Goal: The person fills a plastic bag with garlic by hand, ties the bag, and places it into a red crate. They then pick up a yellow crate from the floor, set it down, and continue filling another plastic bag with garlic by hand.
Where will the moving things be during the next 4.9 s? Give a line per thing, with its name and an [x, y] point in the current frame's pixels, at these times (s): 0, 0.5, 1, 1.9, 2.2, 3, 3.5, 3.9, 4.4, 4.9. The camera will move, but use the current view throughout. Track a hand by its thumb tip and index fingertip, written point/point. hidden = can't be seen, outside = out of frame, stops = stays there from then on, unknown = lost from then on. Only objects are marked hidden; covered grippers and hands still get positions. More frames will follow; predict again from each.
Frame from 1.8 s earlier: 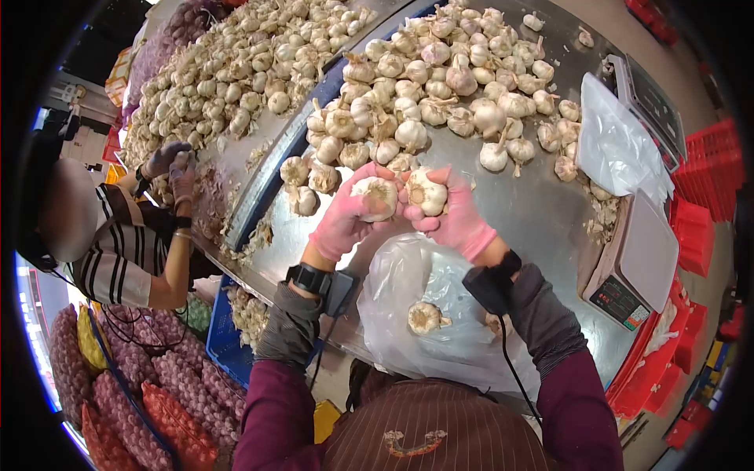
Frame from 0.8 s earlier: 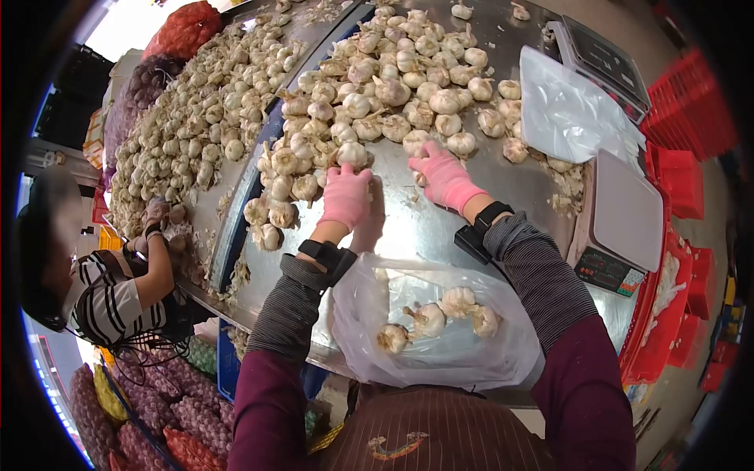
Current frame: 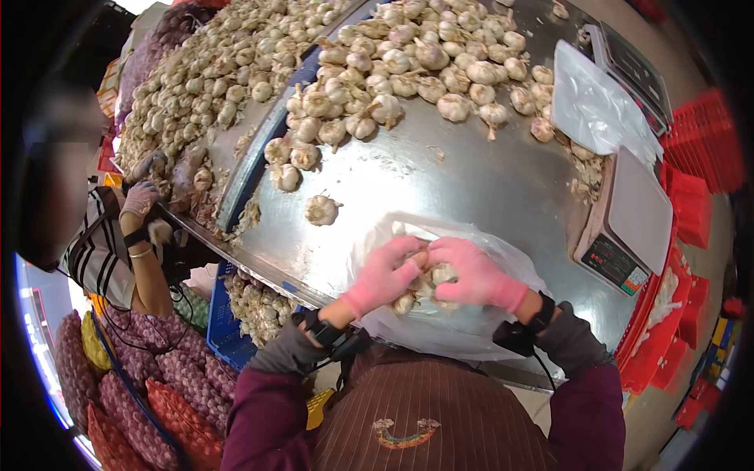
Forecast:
garlic bulb: [320, 210] [295, 204] [316, 210] [311, 174] [425, 279] hidden hidden hidden hidden hidden
garlic bulb: hidden hidden hidden [364, 192] [461, 280] hidden hidden hidden hidden hidden
garlic bulb: hidden hidden hidden hidden hidden [433, 129] [400, 179] [350, 261] [466, 318] hidden
garlic bulb: hidden hidden hidden hidden hidden hidden [449, 160] [430, 232] [468, 314] hidden
garlic bulb: hidden hidden hidden hidden hidden hidden hidden hidden [531, 140] [533, 124]
left hand: [412, 254]/[412, 248] [291, 193]/[301, 187] [323, 200]/[334, 197] [316, 158]/[324, 155] [426, 292]/[434, 284] [438, 184]/[444, 162] [417, 176]/[417, 161] [381, 275]/[357, 247] [461, 324]/[465, 301] [516, 158]/[530, 138]
right hand: [437, 272]/[434, 254] [355, 140]/[343, 126] [286, 214]/[273, 181] [371, 170]/[351, 161] [444, 289]/[441, 266] [475, 180]/[469, 149] [462, 168]/[441, 149] [432, 236]/[396, 225] [463, 336]/[465, 305] [519, 184]/[518, 162]

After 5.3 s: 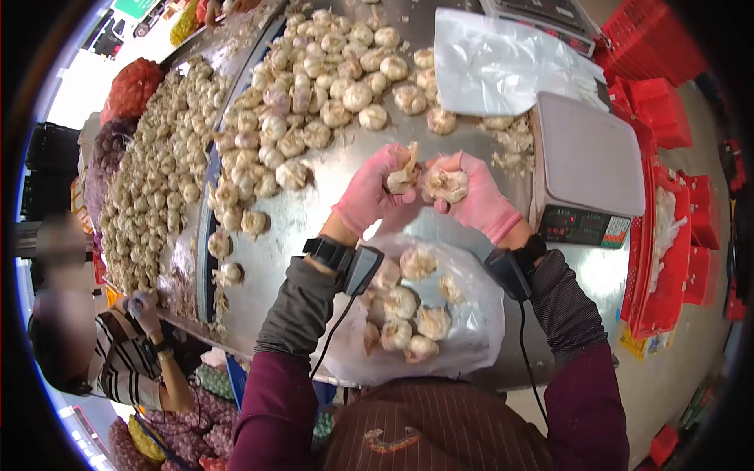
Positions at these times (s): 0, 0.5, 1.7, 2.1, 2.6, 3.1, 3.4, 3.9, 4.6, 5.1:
garlic bulb: hidden hidden [253, 227] [291, 271] hidden hidden hidden hidden hidden hidden
garlic bulb: hidden hidden [296, 218] [336, 267] [421, 299] hidden hidden hidden hidden hidden
garlic bulb: [230, 273] [230, 273] [230, 273] [230, 273] [230, 273] [225, 275] [246, 277] [243, 298] [241, 330] [242, 348]
garlic bulb: hidden hidden hidden hidden [253, 223] [253, 223] [242, 237] [243, 275] [206, 313] [208, 333]
garlic bulb: hidden hidden hidden hidden hidden hidden [204, 238] [204, 238] [225, 263] hidden
left hand: [402, 163]/[409, 158] [376, 324]/[370, 306] [240, 219]/[251, 206] [280, 248]/[295, 230] [370, 341]/[364, 316] [238, 277]/[222, 266] [225, 273]/[226, 266] [243, 284]/[242, 261] [197, 322]/[205, 299] [197, 344]/[206, 318]
right hand: [444, 165]/[431, 174] [419, 332]/[402, 302] [291, 202]/[284, 204] [327, 261]/[320, 254] [407, 350]/[387, 325] [261, 268]/[256, 257] [240, 245]/[236, 238] [223, 261]/[230, 261] [219, 246]/[220, 258] [220, 257]/[227, 236]

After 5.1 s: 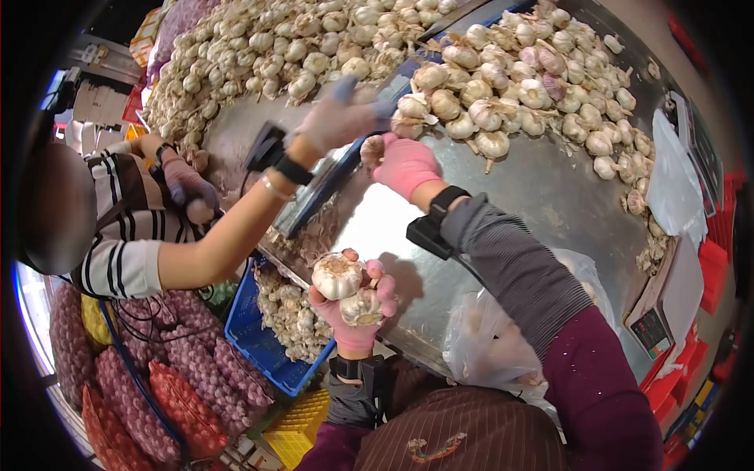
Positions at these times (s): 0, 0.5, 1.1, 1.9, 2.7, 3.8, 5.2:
clear plastic bag of garlic: [512, 336] [512, 336] [512, 336] [512, 336] [574, 318] [528, 311] [528, 311]
garlic bulb: [360, 307] [417, 341] [350, 307] hidden hidden hidden hidden
garlic bulb: [337, 276] [407, 312] [326, 278] hidden hidden hidden hidden
garlic bulb: hidden [434, 174] [378, 259] hidden hidden hidden hidden
left hand: [307, 285]/[348, 252] [372, 321]/[424, 296] [298, 286]/[330, 258] [555, 358]/[565, 338] [511, 292]/[505, 258] [445, 170]/[455, 169] [568, 191]/[570, 187]
right hand: [379, 171]/[396, 151] [352, 193]/[352, 168] [373, 229]/[340, 235] [566, 373]/[576, 357] [659, 339]/[669, 323] [496, 178]/[491, 177] [614, 203]/[606, 196]

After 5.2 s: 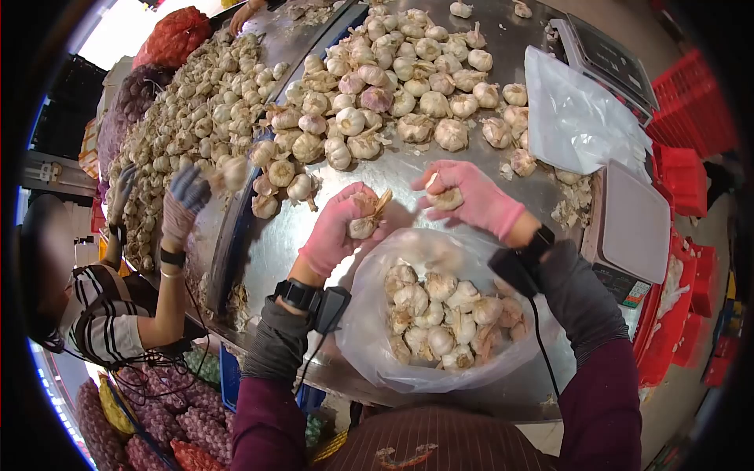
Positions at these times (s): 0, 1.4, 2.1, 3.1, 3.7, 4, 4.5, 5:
garlic bulb: [364, 218] [485, 153] hidden hidden hidden hidden hidden hidden
garlic bulb: [444, 195] [539, 186] hidden hidden hidden hidden hidden hidden
garlic bulb: hidden hidden hidden [394, 223] [441, 367] hidden hidden hidden
garlic bulb: hidden hidden hidden [421, 222] [487, 371] hidden hidden hidden
garlic bulb: hidden hidden hidden hidden hidden [318, 232] [323, 265] [332, 311]
garlic bulb: hidden hidden hidden [392, 159] [392, 159] [392, 159] [405, 201] [425, 271]
left hand: [368, 207]/[376, 200] [494, 167]/[501, 156] [451, 362]/[463, 332] [405, 234]/[391, 205] [443, 361]/[450, 334] [444, 367]/[452, 343] [333, 215]/[335, 197] [342, 273]/[359, 275]
right hand: [435, 190]/[426, 187] [542, 174]/[521, 170] [469, 355]/[464, 334] [428, 230]/[419, 201] [480, 378]/[468, 359] [462, 375]/[456, 338] [398, 198]/[385, 176] [377, 287]/[380, 291]

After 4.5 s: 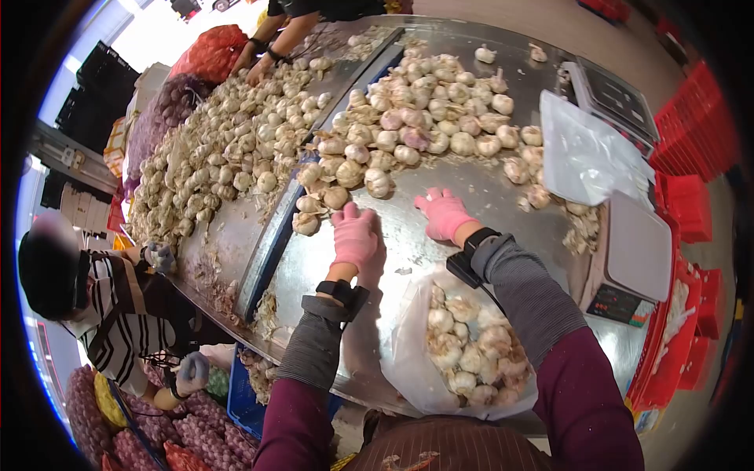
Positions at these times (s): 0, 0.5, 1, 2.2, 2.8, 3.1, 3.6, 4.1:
clear plastic bag of garlic: [465, 347] [465, 347] [465, 347] [465, 347] [465, 347] [465, 347] [514, 358] [700, 302]
garlic bulb: [378, 267] [391, 300] hidden hidden hidden hidden hidden hidden
garlic bulb: [435, 228] [455, 287] hidden hidden hidden hidden hidden hidden
left hand: [372, 236]/[375, 220] [399, 271]/[411, 275] [480, 375]/[486, 347] [314, 226]/[298, 214] [453, 341]/[479, 346] [486, 358]/[483, 341] [376, 385]/[383, 382] unknown
right hand: [432, 223]/[421, 204] [429, 282]/[428, 289] [484, 377]/[487, 352] [466, 366]/[471, 326] [472, 377]/[471, 339] [493, 390]/[505, 358] [634, 342]/[623, 350] unknown

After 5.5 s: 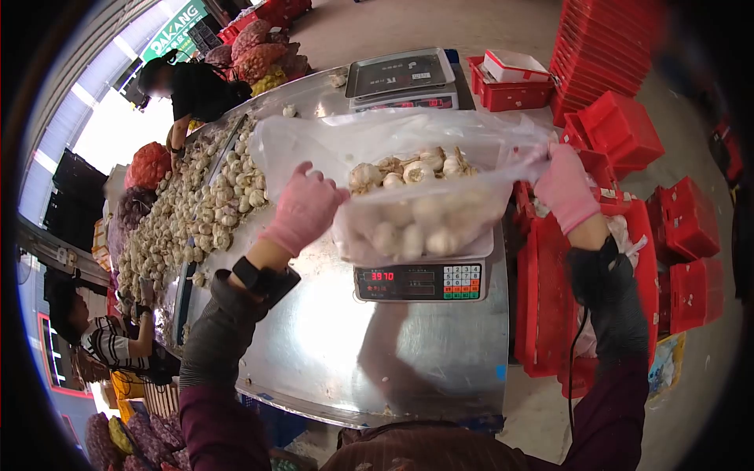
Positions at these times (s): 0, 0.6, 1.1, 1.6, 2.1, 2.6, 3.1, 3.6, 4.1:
clear plastic bag of garlic: [412, 194] [428, 202] stops
left hand: [335, 210]/[338, 208] [346, 271]/[349, 248] [202, 263]/[196, 257] [206, 191]/[209, 188] [231, 239]/[231, 225] [227, 240]/[223, 228] [207, 279]/[200, 270] [224, 294]/[222, 281] [242, 260]/[246, 253]
right hand: [531, 148]/[526, 142] [517, 168]/[524, 154] [305, 239]/[305, 212] [222, 184]/[232, 167] [241, 233]/[244, 205] [270, 321]/[272, 303] [261, 326]/[268, 295] [255, 304]/[256, 291] [268, 321]/[258, 298]

